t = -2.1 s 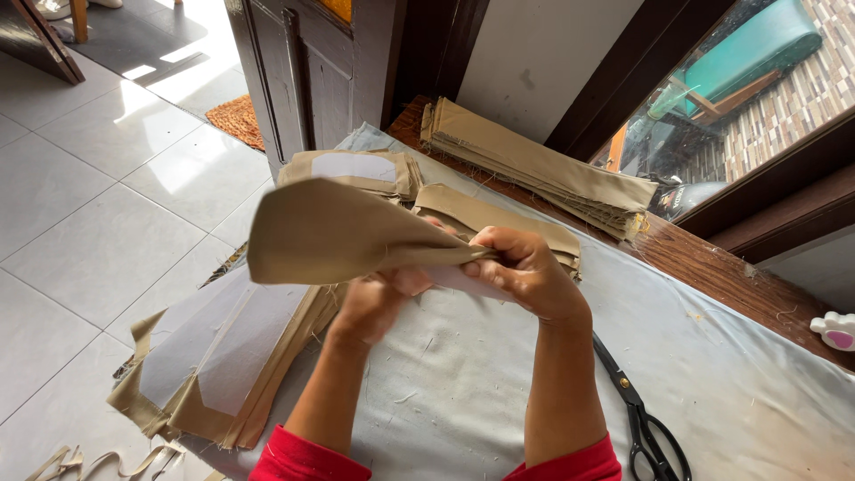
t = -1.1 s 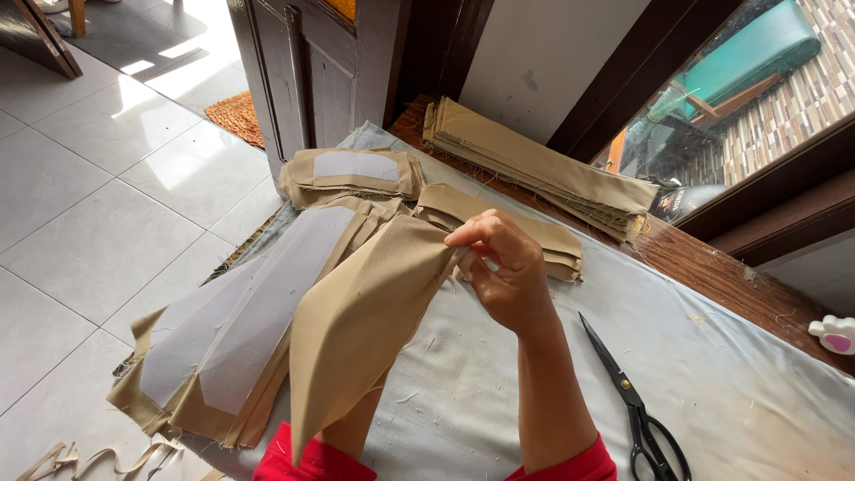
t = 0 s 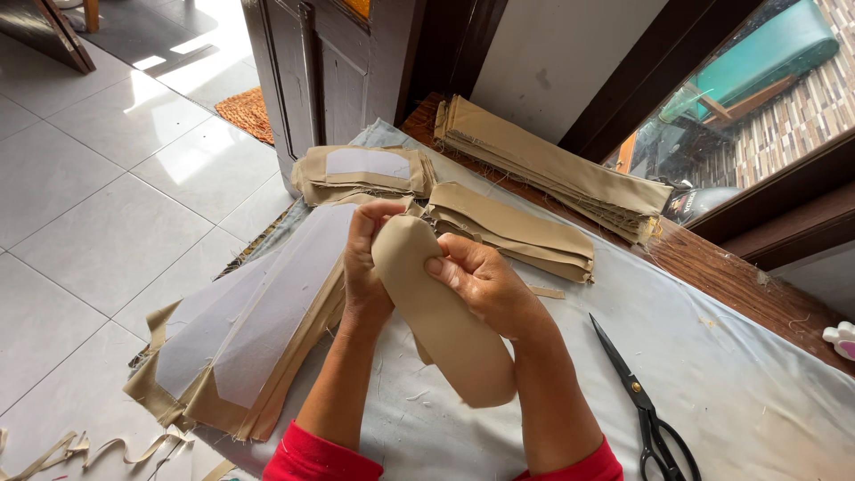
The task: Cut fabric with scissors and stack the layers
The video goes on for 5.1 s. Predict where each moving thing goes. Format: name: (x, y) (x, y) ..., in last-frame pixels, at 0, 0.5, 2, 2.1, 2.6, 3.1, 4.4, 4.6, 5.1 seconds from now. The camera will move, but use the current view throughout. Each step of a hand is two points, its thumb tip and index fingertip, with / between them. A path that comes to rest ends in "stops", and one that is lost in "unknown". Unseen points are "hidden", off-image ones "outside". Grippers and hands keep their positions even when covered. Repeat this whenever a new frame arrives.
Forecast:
plain tan fabric collar piece: (441, 310) (466, 306) (484, 244) (483, 248) (490, 244) (493, 176) (513, 223) stops
tan fabric scraps: (545, 291) (545, 291) (545, 291) (545, 291) (545, 291) (545, 291) (459, 280) (451, 285) (501, 409)
left hand: (416, 247)/(394, 215) (415, 285)/(444, 240) (392, 241)/(401, 226) (393, 246)/(401, 226) (393, 248)/(396, 237) (355, 212)/(362, 198) (365, 251)/(340, 229) (355, 265)/(327, 238) (344, 268)/(323, 237)
right hand: (426, 271)/(425, 282) (466, 280)/(468, 294) (579, 256)/(566, 266) (584, 252)/(566, 263) (597, 268)/(586, 246) (589, 244)/(580, 244) (459, 295)/(470, 262) (467, 299)/(456, 290) (499, 415)/(490, 409)

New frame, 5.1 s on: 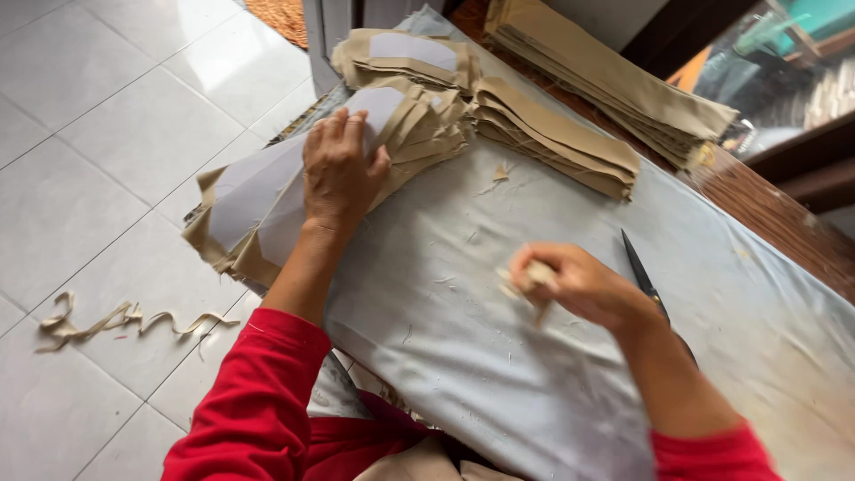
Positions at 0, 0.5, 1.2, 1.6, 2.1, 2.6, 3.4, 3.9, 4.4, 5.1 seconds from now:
tan fabric piece with white interfacing: (301, 200) (345, 163) (462, 181) (493, 218) (470, 264) (380, 220) (383, 180) (361, 150) (378, 156) (378, 164)
black tailor scissors: (652, 294) (652, 294) (652, 294) (652, 294) (652, 294) (652, 294) (658, 313) (545, 218) (528, 219) (536, 212)
left hand: (382, 157)/(364, 120) (367, 141)/(349, 109) (350, 311)/(350, 308) (447, 351)/(462, 325) (411, 354)/(408, 349) (474, 228)/(480, 212) (488, 186)/(485, 164) (462, 125)/(452, 116) (475, 144)/(458, 121) (476, 152)/(463, 130)
right hand: (523, 299)/(514, 295) (639, 458)/(616, 418) (564, 80)/(559, 75) (505, 177)/(509, 164) (534, 187)/(534, 173) (485, 211)/(484, 198) (656, 381)/(661, 363) (543, 273)/(521, 271) (508, 291)/(493, 291) (513, 285)/(502, 296)

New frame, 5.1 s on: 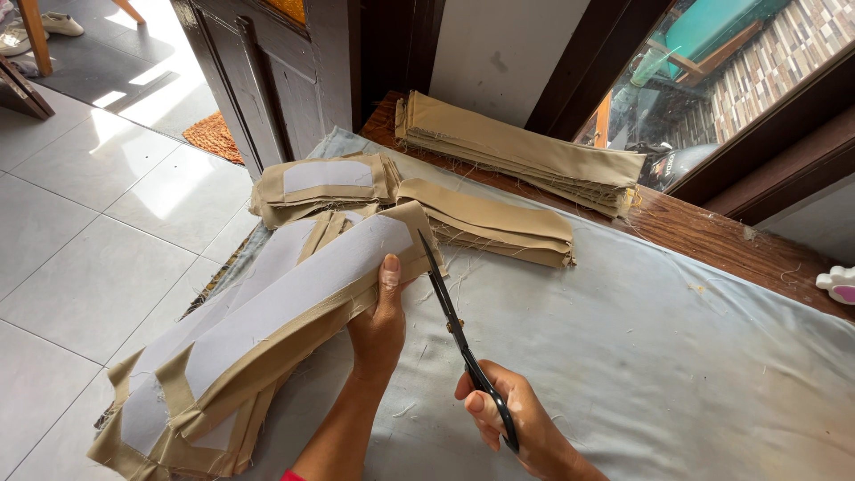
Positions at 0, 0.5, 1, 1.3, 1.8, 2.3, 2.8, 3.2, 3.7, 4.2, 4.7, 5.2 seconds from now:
tan fabric piece with white interfacing: (297, 305) (290, 304) (303, 309) (303, 308) (309, 308) (307, 304) (302, 287) (305, 287) (304, 286) (305, 286) (307, 283) (362, 277)
black tailor scissors: (458, 337) (458, 342) (464, 338) (466, 341) (469, 339) (466, 344) (463, 349) (465, 349) (465, 351) (466, 351) (465, 348) (445, 297)
left hand: (394, 270)/(378, 248) (386, 268)/(367, 246) (405, 278)/(392, 258) (406, 279)/(393, 257) (413, 282)/(399, 259) (410, 280)/(402, 261) (385, 285)/(383, 262) (386, 289)/(385, 267) (387, 291)/(386, 270) (389, 293)/(390, 270) (396, 296)/(403, 277) (387, 282)/(390, 245)
right hand: (466, 403)/(463, 409) (455, 404)/(474, 419) (464, 397)/(480, 417) (462, 398)/(475, 415) (463, 394)/(481, 415) (459, 401)/(479, 422) (478, 413)/(494, 422) (477, 413)/(498, 420) (476, 414)/(497, 422) (476, 411)/(498, 424) (477, 402)/(492, 417) (449, 337)/(458, 353)

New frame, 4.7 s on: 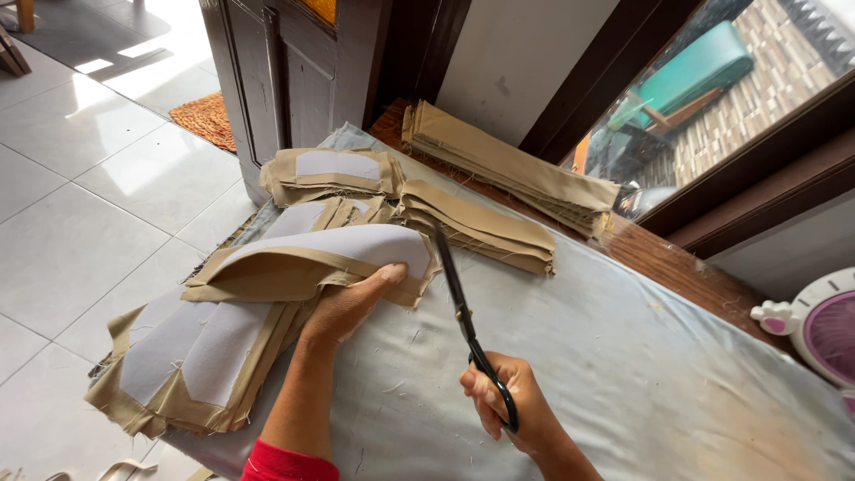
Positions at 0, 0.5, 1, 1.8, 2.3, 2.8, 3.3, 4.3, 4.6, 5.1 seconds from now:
tan fabric piece with white interfacing: (321, 257) (375, 256) (424, 331) (435, 258) (386, 245) (321, 235) (334, 236) stops
black tailor scissors: (466, 325) (464, 269) (539, 249) (551, 257) (516, 242) (407, 306) stops
left hand: (403, 277)/(408, 263) (403, 259)/(404, 229) (432, 364)/(441, 344) (468, 349)/(467, 269) (402, 255)/(446, 252) (326, 251)/(319, 220) (345, 254)/(316, 230) (340, 262)/(401, 242) (341, 259)/(351, 228) (342, 254)/(352, 223)
right hand: (465, 382)/(476, 398) (447, 320)/(452, 336) (508, 279)/(512, 309) (506, 278)/(507, 305) (485, 280)/(479, 286) (405, 368)/(404, 381) (398, 368)/(403, 386) (401, 366)/(400, 387) (398, 368)/(404, 389) (397, 370)/(408, 395)

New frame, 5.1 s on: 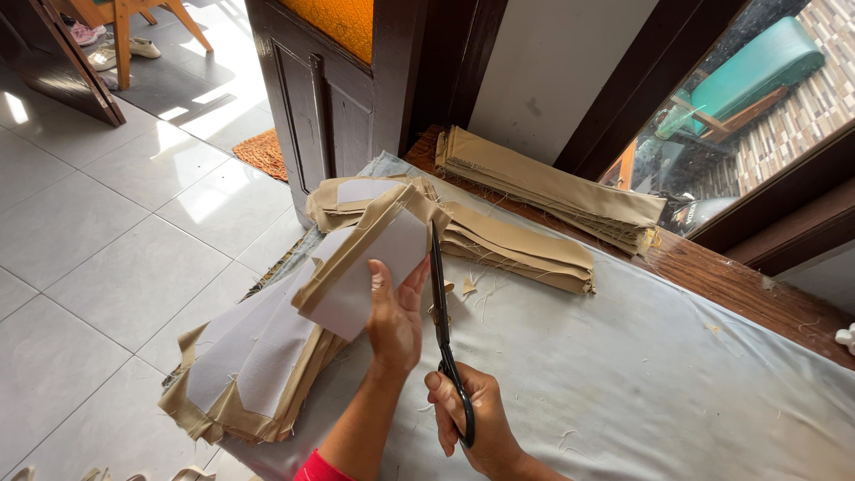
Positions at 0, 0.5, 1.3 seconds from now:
tan fabric piece with white interfacing: (366, 261) (394, 261) (401, 262)
black tailor scissors: (442, 327) (481, 335) (489, 332)
left hand: (374, 275)/(385, 244) (403, 270)/(427, 253) (412, 282)/(424, 264)
right hand: (429, 386)/(441, 412) (481, 396)/(477, 411) (487, 393)/(488, 412)

